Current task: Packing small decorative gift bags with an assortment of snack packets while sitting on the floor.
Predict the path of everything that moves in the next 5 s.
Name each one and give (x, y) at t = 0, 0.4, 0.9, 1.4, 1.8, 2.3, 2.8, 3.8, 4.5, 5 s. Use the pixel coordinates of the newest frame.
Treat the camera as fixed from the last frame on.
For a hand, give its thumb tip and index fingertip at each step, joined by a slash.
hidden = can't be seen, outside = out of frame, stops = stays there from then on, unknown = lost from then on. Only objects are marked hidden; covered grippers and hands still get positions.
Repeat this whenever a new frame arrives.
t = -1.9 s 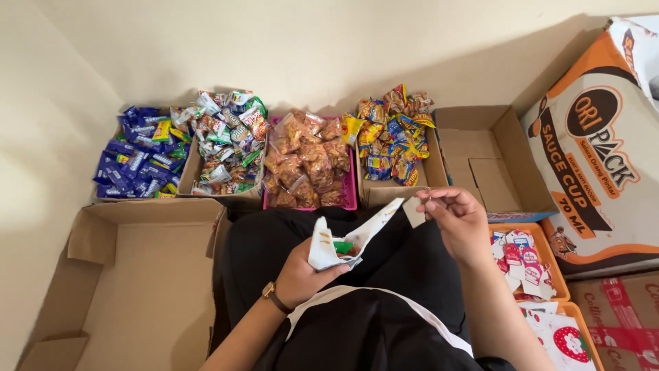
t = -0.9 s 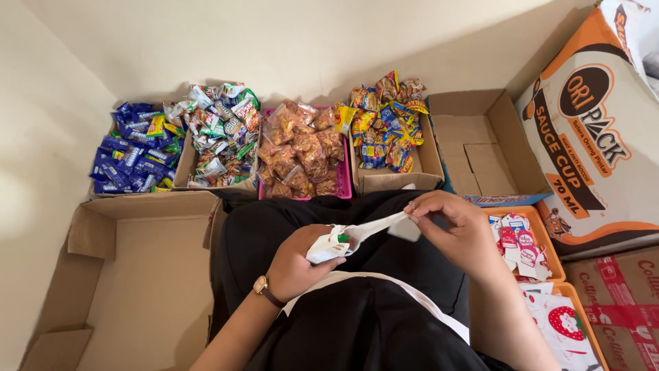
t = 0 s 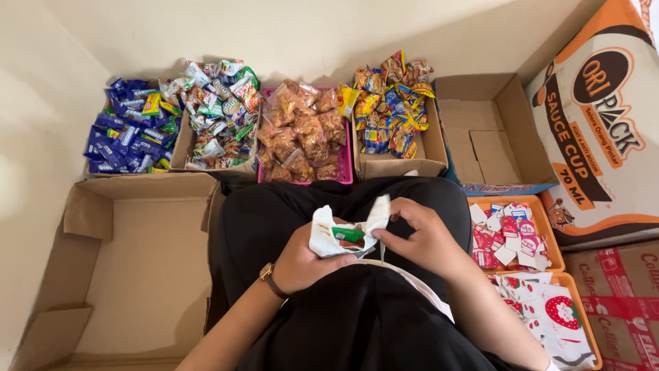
penguin-print gift bag: (345, 239) (342, 243) (346, 256) (337, 249) (336, 247) (341, 243) (341, 259) (349, 256) (342, 259) (336, 257)
blue and white gift tag: (382, 247) (375, 249) (383, 257) (373, 257) (362, 252) (371, 250) (371, 255) hidden hidden hidden
left hand: (357, 258)/(351, 228) (351, 257)/(346, 228) (350, 246)/(345, 222) (317, 215)/(329, 212) (298, 210)/(319, 216) (299, 219)/(311, 226) (314, 211)/(318, 208) (333, 228)/(337, 217) (324, 218)/(339, 201) (332, 222)/(332, 203)
right hand: (376, 233)/(381, 219) (389, 232)/(386, 216) (367, 233)/(370, 196) (358, 233)/(366, 190) (350, 235)/(357, 194) (359, 220)/(362, 190) (358, 216)/(347, 200) (362, 226)/(364, 193) (360, 229)/(346, 239) (349, 249)/(343, 249)

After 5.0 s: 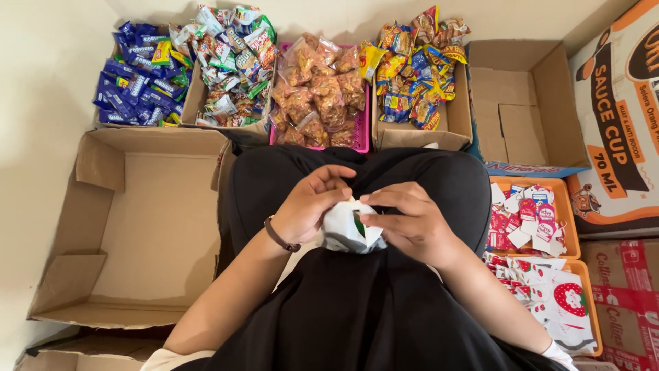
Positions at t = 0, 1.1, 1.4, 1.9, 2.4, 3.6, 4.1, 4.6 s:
penguin-print gift bag: (352, 229) (371, 229) (363, 227) (339, 216) (340, 221) (87, 283) (74, 296) (74, 296)
blue and white gift tag: hidden hidden hidden (365, 206) (348, 232) (93, 276) (85, 287) (85, 287)
left hand: (349, 192)/(351, 172) (379, 217)/(381, 196) (362, 192)/(368, 198) (318, 170)/(335, 180) (335, 192)/(347, 195) (60, 284)/(66, 277) (58, 326)/(7, 364) (59, 343)/(74, 344)
right hand: (368, 222)/(362, 221) (375, 192)/(383, 181) (367, 195)/(366, 156) (366, 213)/(351, 203) (339, 242)/(342, 179) unknown

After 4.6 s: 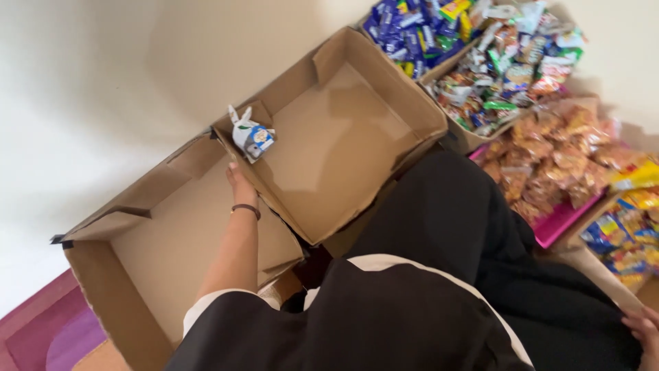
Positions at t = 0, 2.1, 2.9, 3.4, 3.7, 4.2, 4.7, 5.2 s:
right hand: (644, 316)/(641, 305) outside outside outside outside outside outside outside

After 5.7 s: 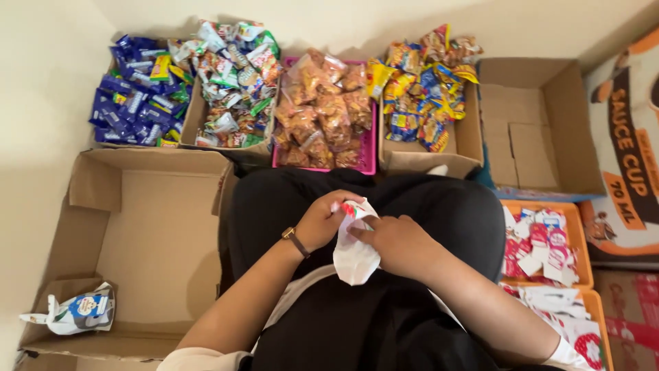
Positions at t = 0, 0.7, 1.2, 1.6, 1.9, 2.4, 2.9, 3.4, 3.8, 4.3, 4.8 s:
strawberry-print gift bag: (355, 237) (298, 184) (290, 179) (284, 184) (287, 192) (313, 247) (304, 262) (297, 270) (298, 267) (299, 253) (295, 188)
clear packet of orange crackers: hidden hidden (330, 144) (333, 128) (344, 148) (313, 241) (296, 264) hidden hidden hidden hidden
left hand: (346, 208)/(363, 196) (293, 175)/(294, 158) (293, 169)/(288, 151) (276, 171)/(287, 163) (283, 171)/(291, 149) (296, 223)/(311, 211) (282, 246)/(308, 230) (288, 245)/(298, 234) (276, 240)/(293, 228) (283, 233)/(291, 211) (246, 150)/(245, 144)
right hand: (384, 255)/(352, 232) (320, 156)/(315, 147) (320, 160)/(318, 148) (333, 129)/(331, 123) (350, 153)/(340, 134) (325, 250)/(314, 229) (320, 267)/(299, 264) (308, 281)/(284, 275) (307, 270)/(289, 264) (317, 253)/(317, 254) (302, 209)/(285, 193)

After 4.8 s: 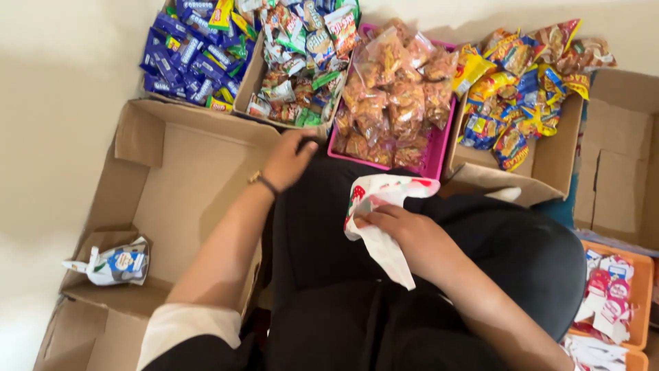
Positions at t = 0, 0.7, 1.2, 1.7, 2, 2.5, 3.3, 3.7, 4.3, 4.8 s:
strawberry-print gift bag: (376, 211) (355, 194) (355, 202) (354, 220) (353, 238) (339, 280) (331, 277) (333, 275) (329, 291) (327, 260)
green snack packet: (308, 118) (308, 118) (314, 122) (295, 106) (292, 199) (321, 284) (323, 277) (324, 274) (319, 288) (311, 255)
left hand: (314, 142)/(312, 133) (303, 125)/(309, 103) (304, 123)/(309, 118) (294, 110)/(286, 97) (290, 211)/(284, 180) (322, 287)/(319, 267) (329, 244)/(341, 228) (319, 242)/(331, 232) (325, 258)/(334, 232) (241, 270)/(298, 191)
right hand: (383, 241)/(365, 218) (364, 218)/(344, 195) (368, 223)/(346, 204) (359, 242)/(345, 221) (359, 263)/(340, 242) (356, 287)/(333, 270) (354, 287)/(328, 279) (359, 289)/(334, 289) (348, 288)/(333, 291) (340, 275)/(324, 269)

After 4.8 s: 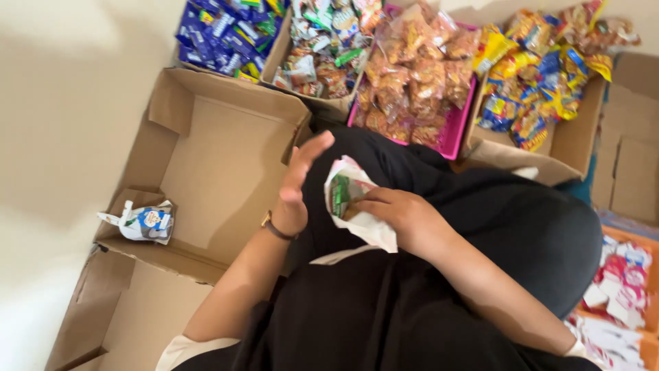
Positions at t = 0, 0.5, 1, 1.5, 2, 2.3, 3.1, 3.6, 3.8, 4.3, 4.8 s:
strawberry-print gift bag: (353, 204) (351, 156) (350, 144) (350, 146) (354, 157) (353, 183) (357, 245) (356, 242) (360, 235) (368, 241) (375, 239)
green snack packet: (340, 195) (334, 154) (334, 145) (333, 147) (337, 155) (337, 178) (340, 249) (344, 243) (346, 241) hidden hidden
dark blue cookie packet: hidden hidden hidden (241, 65) (248, 56) (276, 137) (345, 226) (348, 224) (350, 223) (362, 228) (367, 238)
left hand: (278, 199)/(328, 141) (270, 82)/(262, 83) (250, 75)/(234, 59) (249, 76)/(246, 73) (242, 66)/(241, 48) (267, 139)/(261, 110) (339, 230)/(345, 240) (337, 234)/(349, 214) (310, 225)/(327, 201) (353, 246)/(364, 207) (362, 251)/(367, 229)
right hand: (364, 219)/(350, 211) (364, 170)/(350, 161) (361, 159)/(353, 140) (360, 159)/(352, 140) (362, 174)/(356, 157) (361, 199)/(352, 186) (371, 250)/(355, 243) (368, 252)/(356, 244) (364, 265)/(360, 239) (378, 254)/(363, 237) (508, 233)/(483, 235)

